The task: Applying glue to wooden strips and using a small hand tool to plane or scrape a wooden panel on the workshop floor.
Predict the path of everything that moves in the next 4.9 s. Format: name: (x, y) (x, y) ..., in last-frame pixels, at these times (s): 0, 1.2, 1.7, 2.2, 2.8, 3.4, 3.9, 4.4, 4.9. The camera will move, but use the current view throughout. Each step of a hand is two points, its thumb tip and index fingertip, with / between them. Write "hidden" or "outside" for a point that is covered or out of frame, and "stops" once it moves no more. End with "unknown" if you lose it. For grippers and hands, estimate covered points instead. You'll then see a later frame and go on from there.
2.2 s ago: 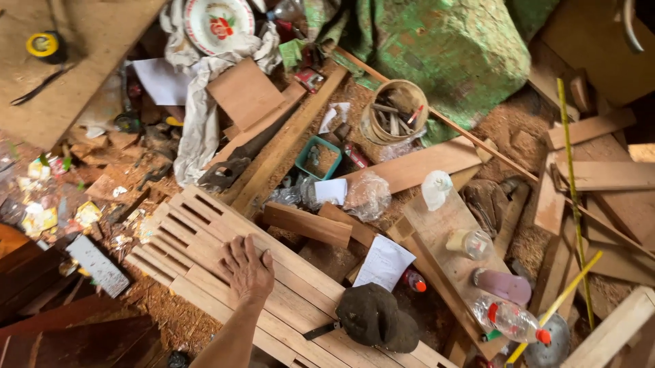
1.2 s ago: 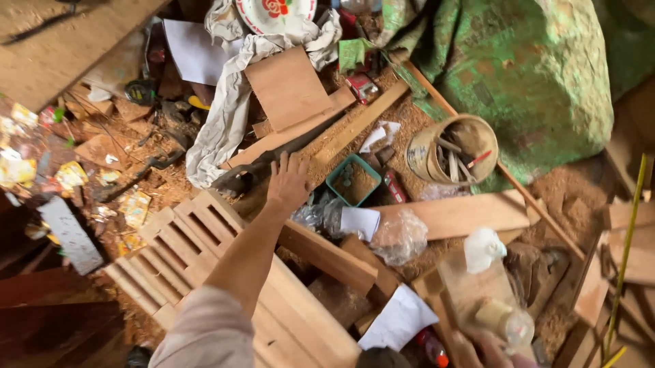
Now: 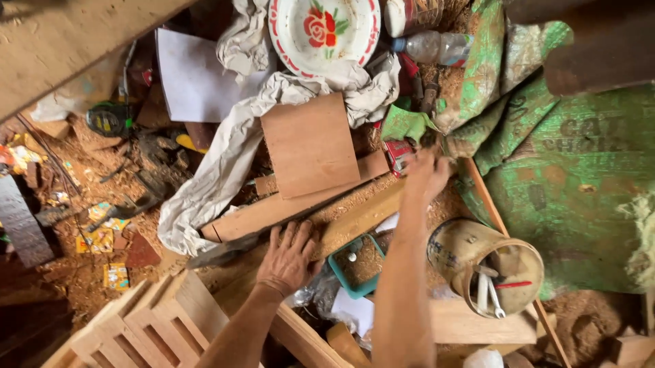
black spokeshave: (434, 143) outside outside outside outside outside outside outside outside
left hand: (321, 260)/(314, 235) outside outside outside outside outside outside outside outside
right hand: (430, 149)/(428, 147) outside outside outside outside outside outside outside outside

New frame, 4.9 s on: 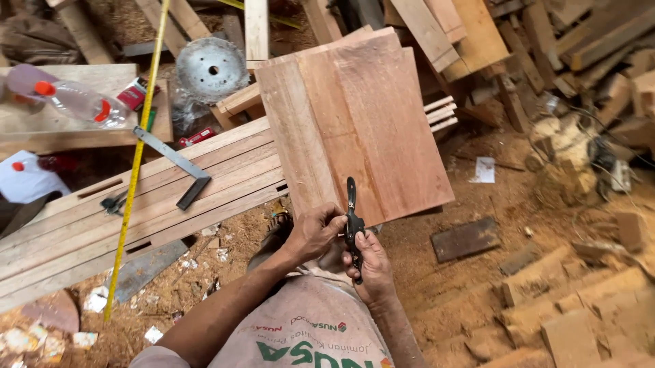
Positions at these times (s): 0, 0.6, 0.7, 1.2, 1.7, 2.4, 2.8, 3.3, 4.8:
black spokeshave: (354, 227) (400, 188) (398, 189) (427, 155) (415, 179) (329, 217) (340, 141) (340, 161) (356, 52)
glued wooden panel with a pale stripe: (353, 131) (353, 131) (353, 131) (348, 141) (348, 138) (335, 136) (336, 136) (342, 135) (349, 141)
left hand: (345, 219)/(344, 222) (317, 214)/(311, 211) (338, 210)/(326, 206) (308, 222)/(285, 215) (290, 201)/(280, 196) (263, 177)/(264, 184) (260, 177)/(263, 182) (266, 176)/(268, 179) (271, 181)/(272, 186)
right hand: (361, 231)/(354, 238) (409, 190)/(406, 197) (407, 190)/(407, 197) (424, 164)/(431, 165) (415, 188)/(417, 192) (337, 224)/(325, 218) (346, 145)/(338, 141) (346, 164)/(338, 159) (353, 57)/(352, 53)

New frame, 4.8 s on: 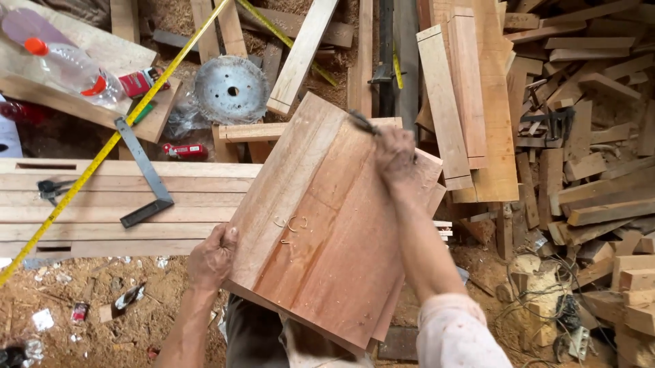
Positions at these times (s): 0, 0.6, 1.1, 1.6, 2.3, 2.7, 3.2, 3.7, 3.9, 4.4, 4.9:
black spokeshave: (380, 135) (343, 266) (348, 286) (287, 262) (265, 247) (246, 286) (306, 173) (324, 136) (300, 175) (342, 135) (289, 276)
glued wooden panel with a pale stripe: (333, 220) (297, 191) (307, 208) (321, 232) (315, 213) (312, 213) (324, 213) (323, 217) (320, 221) (322, 210) (324, 205)
left hand: (231, 232)/(230, 233) (228, 229)/(233, 214) unknown
right hand: (375, 138)/(375, 133) (340, 270)/(341, 259) (342, 298)/(346, 282) (290, 274)/(290, 257) (267, 254)/(262, 244) (246, 288)/(242, 276) (302, 181)/(302, 175) (323, 142)/(320, 136) (302, 175)/(296, 172) (340, 146)/(340, 138) (292, 277)/(282, 268)

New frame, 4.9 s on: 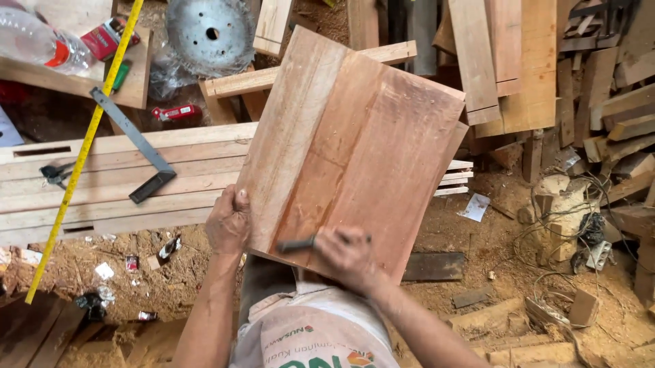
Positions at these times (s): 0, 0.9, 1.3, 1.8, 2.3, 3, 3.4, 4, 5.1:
black spokeshave: (321, 242) (377, 89) (388, 138) (457, 153) (433, 207) (505, 246) (521, 289) (388, 243) (267, 229)
glued wooden panel with a pale stripe: (350, 158) (345, 168) (339, 167) (339, 162) (348, 185) (418, 168) (392, 229) (345, 174) (348, 164)
left hand: (244, 192)/(239, 188) (245, 192)/(238, 186) (246, 195)/(238, 188) (245, 190)/(244, 199) (258, 206)/(253, 222) (256, 205)/(257, 204) (244, 137)/(275, 130) (230, 168)/(230, 171) (238, 167)/(242, 176)
right hand: (325, 244)/(314, 234) (389, 81)/(393, 77) (395, 133)/(391, 128) (468, 153)/(466, 153) (415, 211)/(441, 207) (478, 244)/(486, 237) (475, 269)/(497, 268) (382, 263)/(395, 248) (272, 237)/(266, 224)

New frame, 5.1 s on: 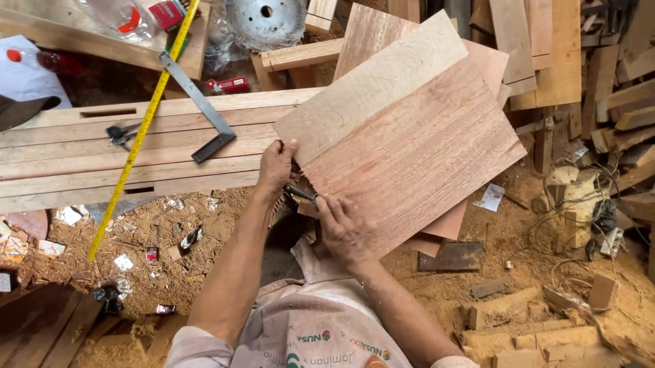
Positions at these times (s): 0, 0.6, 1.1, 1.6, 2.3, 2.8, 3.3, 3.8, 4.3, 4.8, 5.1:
black spokeshave: (319, 201) (328, 198) (333, 197) (346, 189) (443, 120) (415, 135) (428, 132) (425, 128) (402, 150) (470, 101) (428, 134)
glued wooden panel with a pale stripe: (399, 138) (395, 132) (394, 136) (383, 145) (382, 140) (380, 142) (380, 142) (382, 138) (376, 145) (378, 145) (373, 151)
left hand: (294, 140)/(295, 151) (294, 139)/(293, 150) (293, 140)/(292, 152) (285, 142)/(281, 156) (280, 141)/(278, 155) (278, 142)/(277, 156) (280, 140)/(278, 155) (281, 143)/(276, 156) (277, 146)/(274, 158) stops
right hand: (323, 209)/(319, 196) (333, 201)/(328, 190) (343, 196)/(338, 184) (344, 192)/(347, 178) (434, 129)/(431, 119) (424, 131)/(412, 120) (421, 132)/(423, 125) (417, 135)/(418, 125) (404, 150)/(400, 142) (463, 107)/(457, 108) (433, 131)/(429, 125)

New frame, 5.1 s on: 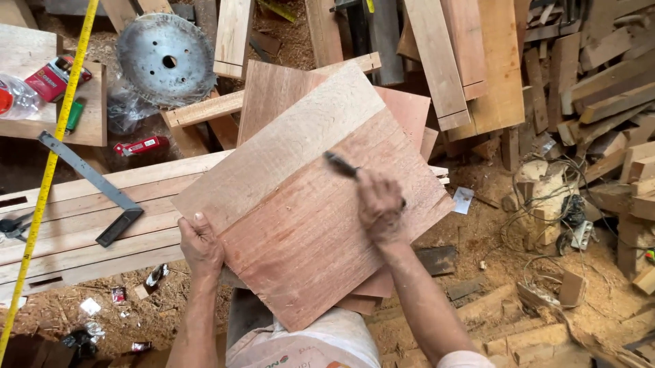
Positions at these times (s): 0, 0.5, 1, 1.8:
black spokeshave: (363, 179) (377, 160) (345, 162) (258, 185)
left hand: (199, 217)/(200, 225) (196, 218)/(199, 225) (190, 219)/(207, 220) (155, 237)/(208, 213)
right hand: (368, 176)/(364, 167) (378, 162)/(374, 155) (336, 165)/(340, 154) (250, 196)/(248, 181)

